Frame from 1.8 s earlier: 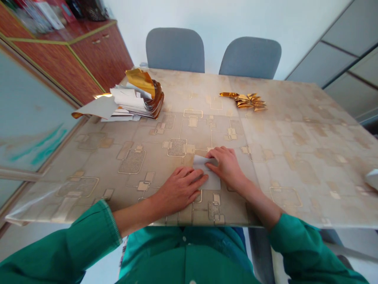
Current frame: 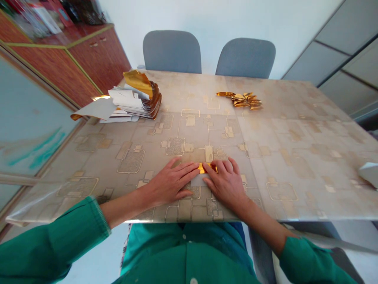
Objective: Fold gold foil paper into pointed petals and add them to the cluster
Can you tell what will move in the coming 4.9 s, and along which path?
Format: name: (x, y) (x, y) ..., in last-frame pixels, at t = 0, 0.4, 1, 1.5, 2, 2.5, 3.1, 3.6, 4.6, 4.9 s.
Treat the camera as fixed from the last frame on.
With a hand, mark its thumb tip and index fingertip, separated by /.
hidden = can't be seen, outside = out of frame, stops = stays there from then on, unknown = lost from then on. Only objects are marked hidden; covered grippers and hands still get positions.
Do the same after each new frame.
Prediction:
gold foil paper with white backing: (203, 168) (205, 166) (205, 159) (206, 158) (206, 158) (207, 157) (206, 157) (208, 156) stops
left hand: (194, 193)/(201, 171) (196, 191)/(201, 170) (194, 163)/(201, 163) (197, 166)/(202, 166) (201, 169)/(204, 170) (200, 168)/(202, 169) (200, 166)/(203, 168) (205, 162)/(203, 163) stops
right hand: (205, 177)/(204, 164) (212, 171)/(210, 160) (211, 164)/(203, 162) (213, 163)/(207, 161) (213, 170)/(209, 168) (207, 174)/(210, 171) (206, 172)/(209, 170) (207, 169)/(210, 171) (210, 171)/(207, 167) (210, 173)/(205, 166)

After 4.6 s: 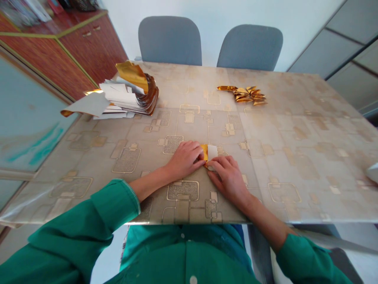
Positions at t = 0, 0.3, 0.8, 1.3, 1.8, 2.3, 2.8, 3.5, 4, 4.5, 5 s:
left hand: (205, 160)/(200, 160) (205, 159)/(200, 160) (205, 159)/(197, 158) (201, 158)/(198, 158) (201, 157)/(195, 154) (199, 171)/(203, 168) (197, 170)/(202, 165) (202, 163)/(200, 163) (202, 162)/(199, 164) (203, 164)/(201, 165) (199, 171)/(206, 168)
right hand: (209, 170)/(206, 166) (209, 172)/(204, 165) (209, 174)/(204, 168) (209, 174)/(204, 167) (209, 175)/(204, 168) (209, 174)/(204, 168) (212, 174)/(204, 168) (206, 169)/(207, 165) (207, 164)/(209, 168) (207, 165)/(207, 168) (214, 168)/(214, 169)

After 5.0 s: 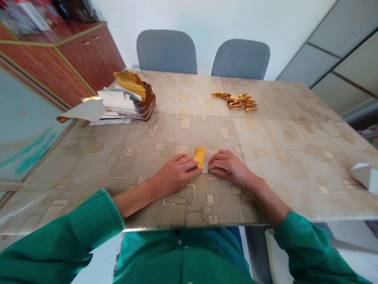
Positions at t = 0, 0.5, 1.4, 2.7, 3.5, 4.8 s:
left hand: (195, 174)/(202, 171) (195, 175)/(204, 170) (195, 177)/(205, 172) (195, 174)/(202, 171) (196, 175)/(201, 171) (196, 173)/(195, 161)
right hand: (210, 171)/(210, 172) (206, 166)/(209, 166) (205, 165)/(209, 166) (208, 167)/(201, 163) (207, 165)/(198, 157) (200, 170)/(198, 166)

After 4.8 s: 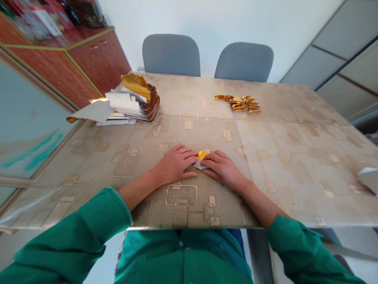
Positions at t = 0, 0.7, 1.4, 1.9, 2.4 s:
left hand: (198, 174)/(197, 162) (200, 172)/(197, 166) (201, 168)/(199, 168) stops
right hand: (202, 171)/(200, 167) (206, 170)/(205, 173) stops

